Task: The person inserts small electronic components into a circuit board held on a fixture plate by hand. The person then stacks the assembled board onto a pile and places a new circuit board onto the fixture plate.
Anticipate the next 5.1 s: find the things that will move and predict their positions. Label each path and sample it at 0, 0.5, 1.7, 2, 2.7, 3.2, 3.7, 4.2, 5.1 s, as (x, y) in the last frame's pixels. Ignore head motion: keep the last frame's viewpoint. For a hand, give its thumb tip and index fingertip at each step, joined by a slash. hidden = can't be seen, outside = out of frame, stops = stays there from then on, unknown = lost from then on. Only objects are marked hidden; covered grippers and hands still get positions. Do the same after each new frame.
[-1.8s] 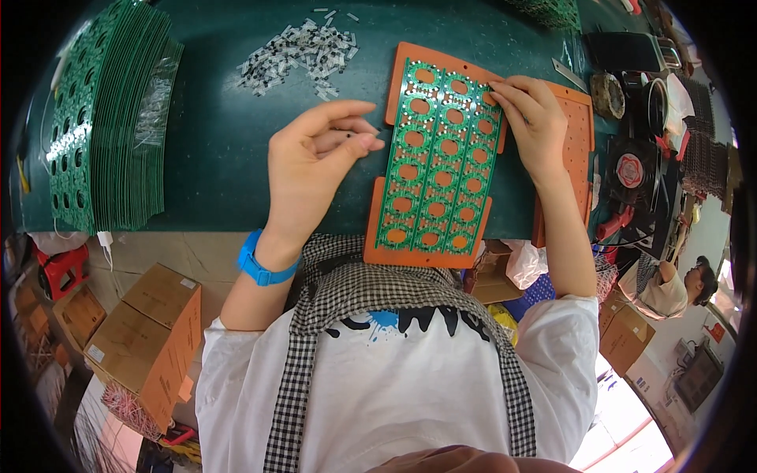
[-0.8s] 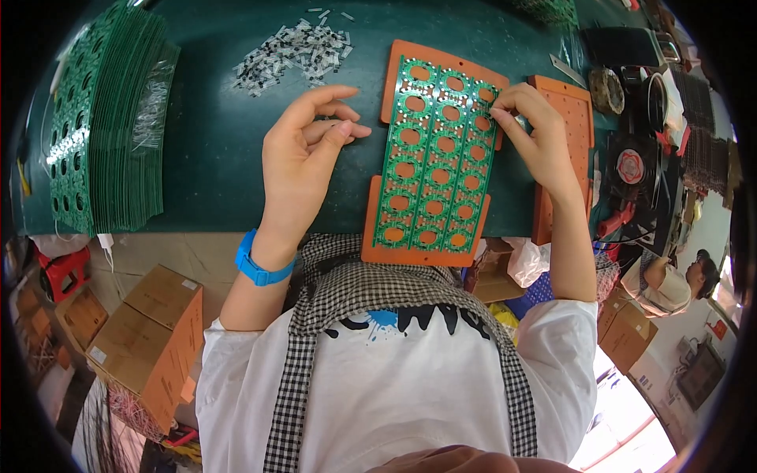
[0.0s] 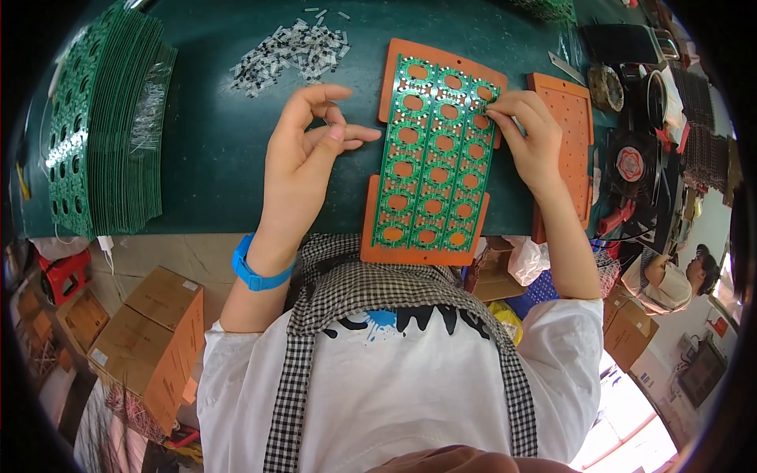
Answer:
small electronic component: hidden hidden hidden (338, 117) (434, 195) (480, 179) (475, 167) hidden hidden
small electronic component: hidden hidden hidden hidden hidden hidden hidden (383, 178) (469, 198)
left hand: (340, 125)/(347, 92) (362, 145)/(347, 104) (327, 122)/(312, 115) (334, 122)/(328, 119) (423, 196)/(428, 152) (386, 182)/(389, 141) (320, 134)/(318, 128) (370, 167)/(371, 140) (307, 132)/(296, 131)
right hand: (494, 112)/(496, 107) (493, 110)/(493, 103) (490, 135)/(494, 131) unknown

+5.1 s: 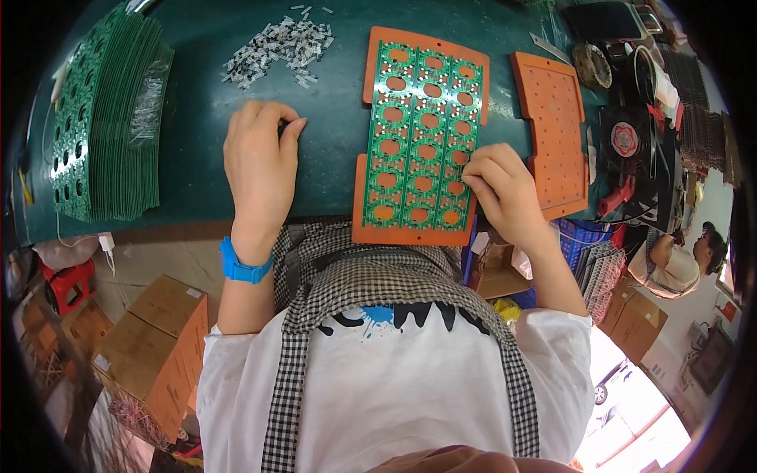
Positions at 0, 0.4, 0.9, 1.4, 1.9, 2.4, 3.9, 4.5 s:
green circuit board panel: (428, 137) (428, 137) (428, 137) (428, 137) (428, 137) (428, 137) hidden (452, 105)
orange cover plate with raised rim: (555, 135) (555, 135) (555, 135) (555, 135) (555, 135) (555, 135) (452, 114) (572, 146)
small electronic component: hidden (311, 111) (376, 164) (446, 220) (455, 203) (456, 208) hidden hidden
left hand: (298, 121)/(287, 121) (301, 113)/(303, 104) (362, 153)/(356, 116) (432, 210)/(439, 173) (283, 79)/(278, 77) (327, 147)/(323, 102) (391, 140)/(378, 96) (415, 205)/(428, 127)
right hand: (470, 179)/(472, 172) (471, 177)/(472, 172) (464, 190)/(467, 175) (451, 222)/(455, 213) (462, 202)/(468, 196) (462, 209)/(468, 202) (414, 109)/(445, 62) (496, 114)/(497, 111)

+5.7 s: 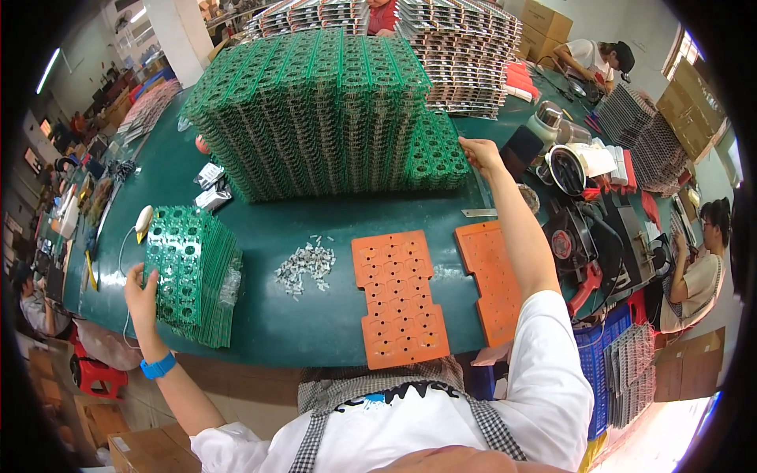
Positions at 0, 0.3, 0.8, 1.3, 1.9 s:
green circuit board panel: (174, 260) (159, 255) (396, 308) stops
left hand: (153, 270)/(142, 264) (140, 293)/(133, 277) (370, 327)/(364, 314) stops
right hand: (459, 139)/(458, 143) (484, 187)/(485, 181) (463, 136)/(461, 139) (450, 140)/(450, 141) (459, 141)/(459, 141)

